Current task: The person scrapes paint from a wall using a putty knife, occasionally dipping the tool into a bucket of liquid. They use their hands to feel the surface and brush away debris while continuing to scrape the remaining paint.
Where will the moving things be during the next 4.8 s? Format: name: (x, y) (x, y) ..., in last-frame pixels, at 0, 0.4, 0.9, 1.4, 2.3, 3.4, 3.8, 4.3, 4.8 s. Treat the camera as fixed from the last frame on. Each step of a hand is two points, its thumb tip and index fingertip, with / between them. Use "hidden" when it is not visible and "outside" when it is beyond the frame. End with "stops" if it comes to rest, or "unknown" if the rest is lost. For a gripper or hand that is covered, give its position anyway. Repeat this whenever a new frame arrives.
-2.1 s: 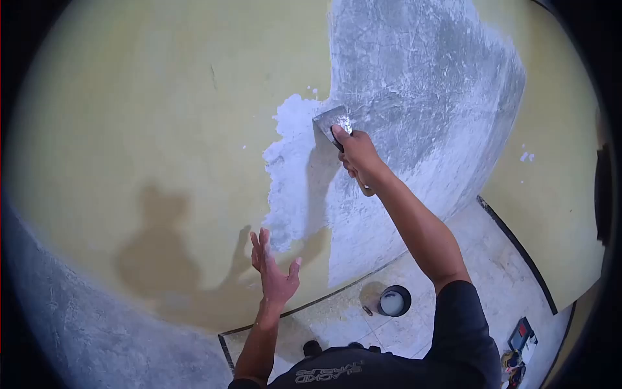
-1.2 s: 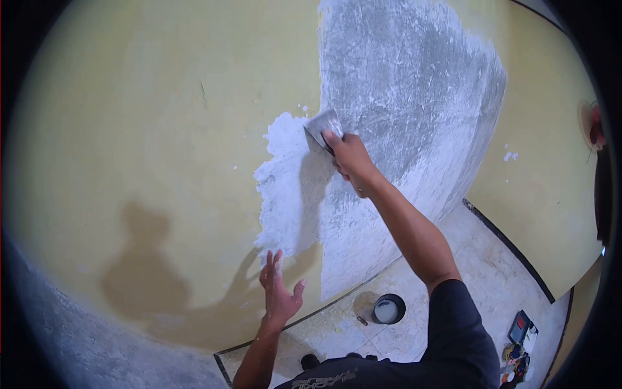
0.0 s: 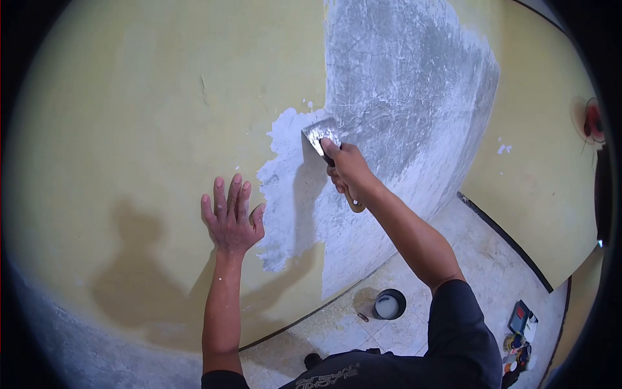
metal putty knife with wooden handle: (327, 145) (322, 126) (319, 147) (314, 148) (366, 293) (357, 146) (341, 149) (335, 155) (334, 157)
left hand: (259, 203)/(245, 179) (259, 201)/(245, 177) (257, 206)/(244, 182) (257, 204)/(242, 180) (289, 200)/(276, 159) (219, 161)/(199, 127) (214, 168)/(201, 135) (215, 165)/(204, 131) unknown
right hand: (322, 132)/(328, 155) (318, 125)/(327, 147) (316, 141)/(326, 162) (310, 143)/(321, 164) (361, 291)/(371, 301) (357, 148)/(361, 161) (337, 144)/(349, 157) (334, 154)/(341, 167) (334, 153)/(338, 167)

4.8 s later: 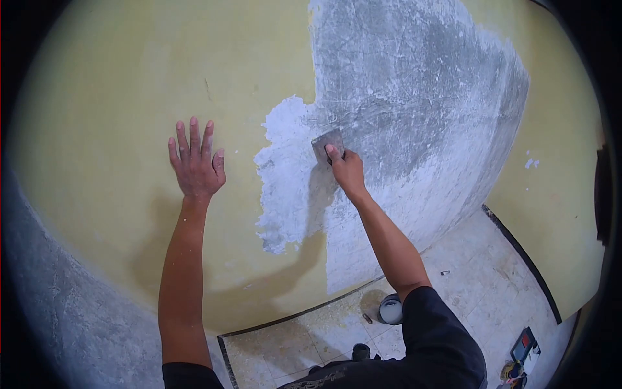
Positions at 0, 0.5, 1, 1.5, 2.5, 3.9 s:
metal putty knife with wooden handle: (330, 150) (322, 121) (326, 127) (321, 123) (312, 108) (319, 123)
right hand: (328, 145)/(336, 159) (319, 120)/(327, 135) (321, 124)/(330, 142) (317, 118)/(327, 142) (310, 102)/(319, 128) (316, 119)/(330, 142)

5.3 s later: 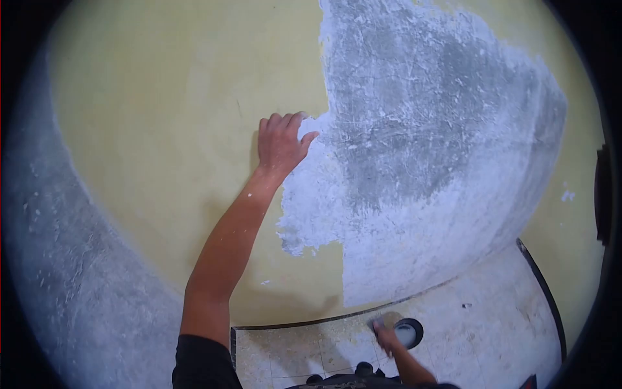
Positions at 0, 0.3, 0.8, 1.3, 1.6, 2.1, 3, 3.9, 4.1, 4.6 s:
metal putty knife with wooden handle: (378, 328) (404, 358) (420, 330) (390, 276) (361, 172) (349, 119) (347, 121) (352, 120) (342, 116) (339, 122)
left hand: (314, 132)/(304, 121) (320, 121)/(314, 113) (290, 94)/(288, 90) (286, 295)/(293, 285) (255, 209)/(250, 183) (247, 161)/(228, 136) (244, 162)/(230, 138) unknown
right hand: (375, 323)/(376, 340) (399, 348)/(398, 354) (419, 325)/(417, 335) (386, 276)/(393, 285) (355, 174)/(374, 183) (342, 118)/(365, 127) (340, 119)/(357, 130) (344, 120)/(365, 130) (336, 117)/(359, 129) (334, 120)/(355, 131)

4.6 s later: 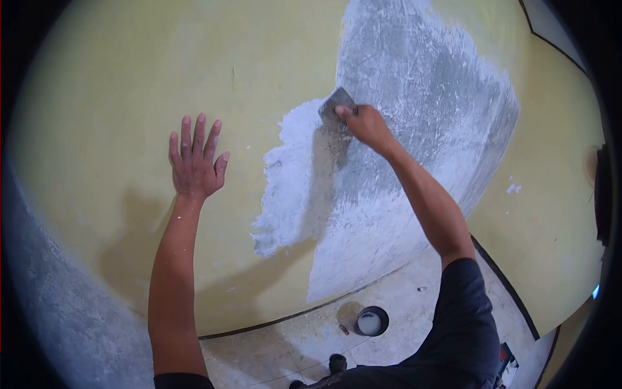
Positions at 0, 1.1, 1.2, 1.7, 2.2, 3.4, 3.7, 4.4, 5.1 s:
metal putty knife with wooden handle: (340, 110) (335, 109) (333, 102) (344, 112) (344, 109) (358, 209) (384, 326) (369, 306) (339, 211)
right hand: (338, 107)/(353, 122) (335, 108)/(344, 132) (332, 99)/(341, 125) (339, 103)/(348, 128) (339, 107)/(354, 132) (355, 211)/(365, 210) (382, 332)/(381, 337) (365, 306)/(366, 310) (337, 206)/(337, 221)

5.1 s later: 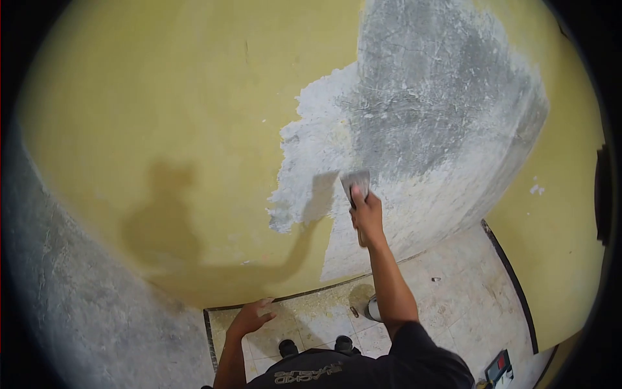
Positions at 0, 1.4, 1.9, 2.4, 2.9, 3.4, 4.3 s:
metal putty knife with wooden handle: (357, 192) (345, 146) (346, 143) (351, 145) (352, 136) stops
left hand: (276, 316)/(270, 300) (284, 291)/(278, 274) (329, 175)/(325, 165) (343, 140)/(342, 158) (344, 129)/(344, 150) stops
right hand: (355, 186)/(353, 201) (342, 138)/(345, 155) (344, 137)/(343, 152) (349, 140)/(346, 150) (350, 132)/(344, 140) stops

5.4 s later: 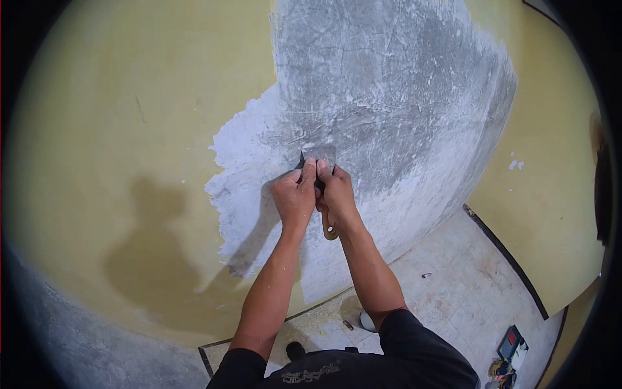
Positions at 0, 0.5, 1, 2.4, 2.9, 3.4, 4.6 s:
metal putty knife with wooden handle: (320, 166) (324, 152) (296, 176) (245, 186) (242, 184) (243, 188) (239, 178)
left hand: (311, 160)/(314, 183) (312, 145)/(307, 168) (285, 170)/(291, 195) (233, 188)/(249, 199) (234, 182)/(247, 194) (236, 183)/(246, 202) (225, 176)/(241, 201)
right hand: (320, 161)/(315, 173) (324, 144)/(314, 154) (297, 172)/(290, 181) (249, 185)/(252, 193) (247, 178)/(248, 194) (244, 184)/(245, 199) (241, 179)/(242, 195)

